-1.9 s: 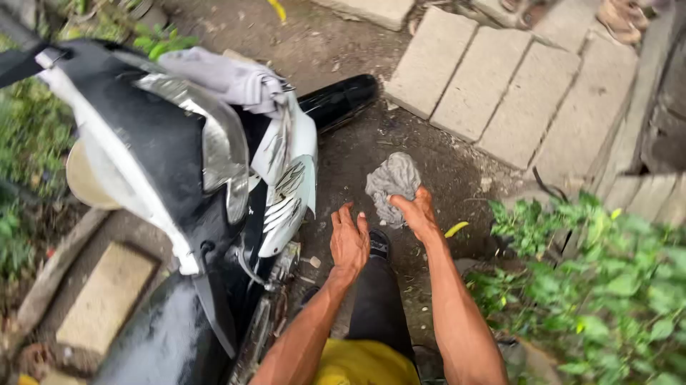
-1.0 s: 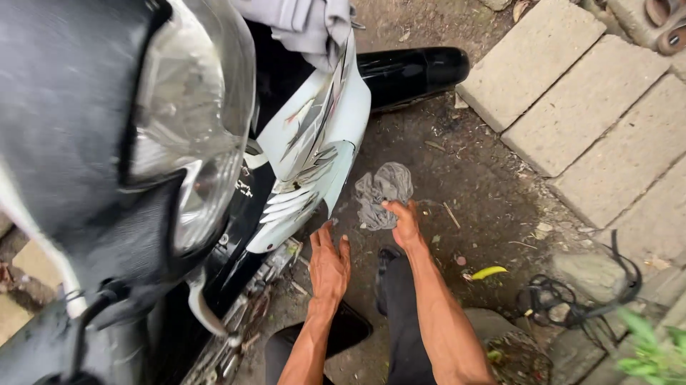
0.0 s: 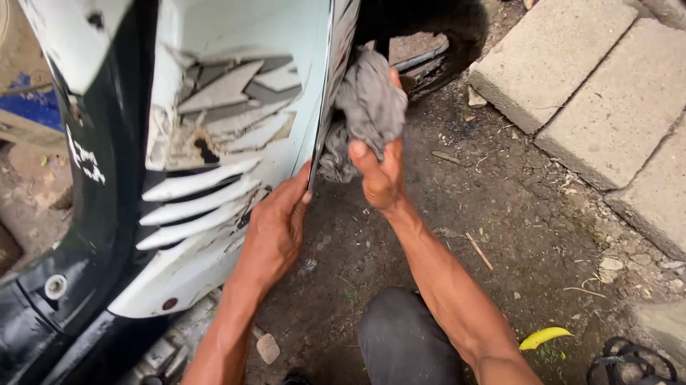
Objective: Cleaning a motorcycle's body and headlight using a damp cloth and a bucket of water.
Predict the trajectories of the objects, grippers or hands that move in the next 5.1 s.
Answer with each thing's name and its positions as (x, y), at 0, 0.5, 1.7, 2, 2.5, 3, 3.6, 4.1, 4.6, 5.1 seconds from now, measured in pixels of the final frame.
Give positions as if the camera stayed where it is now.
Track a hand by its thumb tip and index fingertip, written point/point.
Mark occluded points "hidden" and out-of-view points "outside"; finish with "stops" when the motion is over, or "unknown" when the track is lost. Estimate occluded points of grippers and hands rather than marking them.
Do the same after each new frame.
grey cleaning cloth: (367, 109) (311, 223) (282, 288) (206, 274) (253, 279) (251, 272) (214, 287) stops
left hand: (308, 196)/(312, 161) (306, 201)/(300, 156) (283, 317)/(258, 311) (163, 366)/(146, 365) (161, 293)/(86, 273) (195, 306)/(164, 296) (295, 373)/(291, 381) (258, 339)/(217, 322) (235, 341)/(205, 336) (256, 331)/(205, 322)
right hand: (353, 142)/(392, 75) (299, 234)/(302, 204) (293, 300)/(294, 277) (213, 291)/(205, 291) (250, 297)/(245, 301) (251, 285)/(259, 274) (228, 295)/(223, 282) (251, 294)/(211, 290) (242, 293)/(198, 298) (248, 297)/(206, 297)

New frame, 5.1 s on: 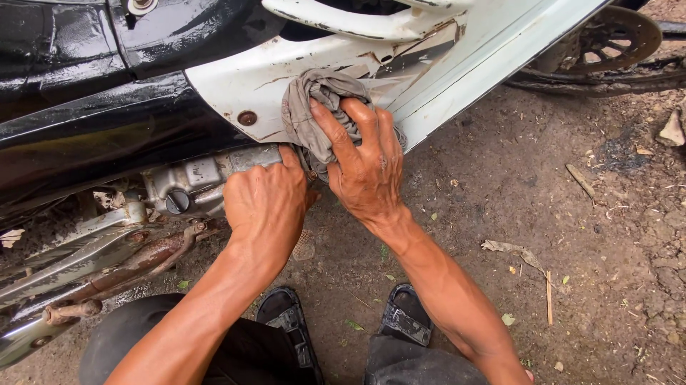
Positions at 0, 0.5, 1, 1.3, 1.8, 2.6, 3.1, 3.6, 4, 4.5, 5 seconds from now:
grey cleaning cloth: (319, 110) (324, 113) (335, 134) (332, 121) (348, 166) (306, 100) (337, 120) (293, 59) (220, 80) (349, 66) (376, 111)
left hand: (320, 201)/(275, 153) (315, 238)/(316, 228) (324, 218)/(290, 188) (307, 199)/(298, 200) (273, 153)/(254, 149) (242, 136)/(243, 120) (204, 144)/(208, 124) (197, 132)/(179, 112) (181, 133)/(162, 103) (227, 143)/(220, 114) (258, 138)/(258, 120)
right hand: (342, 153)/(315, 105) (344, 153)/(316, 108) (353, 168)/(326, 132) (338, 145)/(329, 117) (354, 182)/(337, 160) (321, 137)/(314, 100) (342, 148)/(334, 123) (303, 92)/(283, 60) (241, 115)/(208, 79) (340, 109)/(338, 62) (345, 127)/(353, 107)

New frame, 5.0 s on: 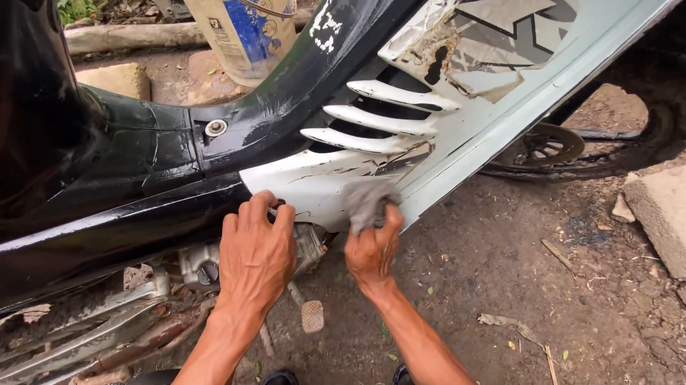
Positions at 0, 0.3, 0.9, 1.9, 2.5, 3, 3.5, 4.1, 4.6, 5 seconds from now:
grey cleaning cloth: (370, 203) (306, 190) (317, 206) (458, 295) (420, 241) (421, 242) (423, 228) (399, 251) (389, 260) (387, 260)
left hand: (281, 226)/(283, 214) (259, 215)/(258, 199) (258, 218)/(263, 190) (381, 271)/(360, 259) (388, 237)/(386, 218) (383, 248)/(388, 225) (383, 224)/(398, 209) (377, 242)/(377, 226) (358, 233)/(357, 231) (366, 235)/(364, 236)
right hand: (346, 216)/(352, 201) (317, 201)/(305, 186) (329, 225)/(313, 209) (483, 293)/(482, 263) (443, 217)/(428, 208) (438, 237)/(426, 231) (424, 240)/(414, 258) (423, 226)/(403, 210) (393, 226)/(391, 222) (381, 232)/(412, 204)

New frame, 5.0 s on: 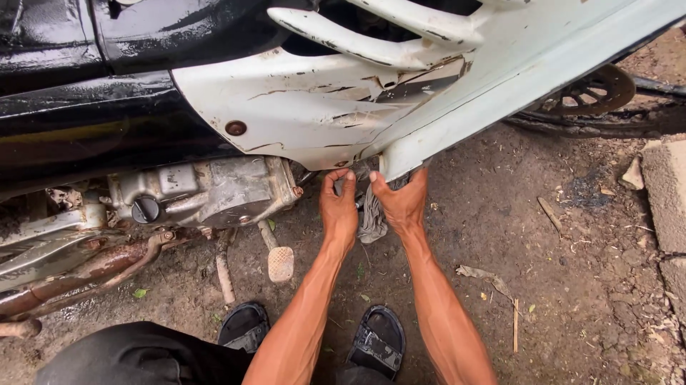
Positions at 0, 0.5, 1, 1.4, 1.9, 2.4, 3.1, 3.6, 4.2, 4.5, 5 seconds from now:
grey cleaning cloth: (372, 205) (373, 214) (360, 209) (364, 213) (363, 213) (365, 216) (362, 214) (363, 209) (358, 208) (358, 209) (368, 192)
left hand: (352, 175)/(349, 175) (352, 182)/(343, 171) (343, 174)/(337, 157) (351, 175)/(335, 151) (347, 180)/(344, 167) (358, 183)/(352, 164) (355, 183)/(349, 167) (355, 181)/(355, 167) (345, 181)/(338, 170) (349, 174)/(340, 155) (355, 194)/(346, 174)
right hand: (369, 174)/(410, 144) (378, 174)/(400, 152) (372, 177)/(399, 150) (370, 178)/(392, 152) (379, 181)/(409, 152) (378, 180)/(407, 150) (381, 184)/(404, 154) (384, 182)/(389, 167) (375, 172)/(395, 154) (369, 176)/(390, 156) (369, 191)/(394, 162)

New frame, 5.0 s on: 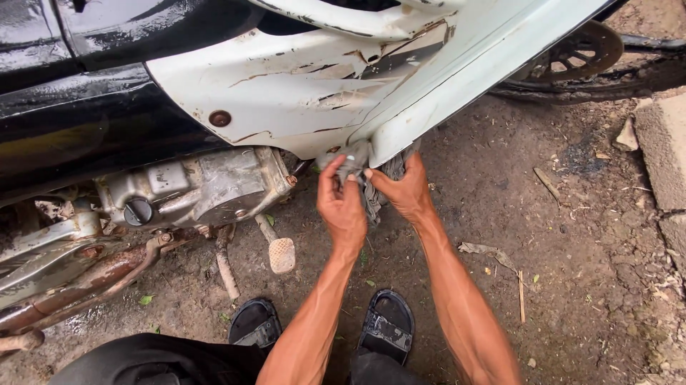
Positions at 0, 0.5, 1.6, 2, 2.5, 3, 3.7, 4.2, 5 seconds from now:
grey cleaning cloth: (364, 176) (383, 164) (381, 139) (390, 169) (385, 161) (381, 171) (375, 178) (375, 174) (391, 158)
left hand: (351, 180)/(340, 161) (363, 170)/(372, 138) (391, 162)/(396, 120) (368, 173)/(364, 138) (368, 158)/(386, 121) (352, 164)/(367, 139) (354, 166)/(365, 144) (357, 161)/(374, 137) (374, 166)/(383, 135)
right hand: (366, 175)/(388, 144) (378, 173)/(387, 144) (392, 167)/(389, 149) (387, 175)/(385, 154) (390, 171)/(385, 149) (390, 172)/(386, 151) (389, 164)/(386, 147) (388, 168)/(385, 147) (411, 123)/(427, 101)

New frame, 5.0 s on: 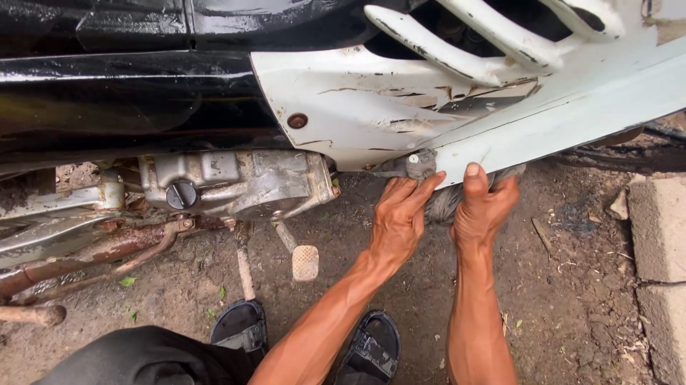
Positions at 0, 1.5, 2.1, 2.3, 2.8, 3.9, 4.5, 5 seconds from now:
grey cleaning cloth: (442, 190) (445, 181) (445, 185) (424, 197) (405, 204) (406, 209) (416, 197) (478, 180)
left hand: (420, 194)/(441, 167) (434, 193)/(461, 160) (434, 186)/(433, 163) (376, 174)/(380, 181) (361, 180)/(358, 167) (374, 178)/(372, 170) (415, 193)/(415, 180) (416, 192)/(414, 179)
right hand: (475, 162)/(484, 143) (466, 181)/(465, 156) (462, 175)/(476, 143) (467, 175)/(480, 145) (437, 177)/(459, 149) (432, 181)/(451, 150) (421, 167)/(409, 160) (589, 135)/(548, 91)

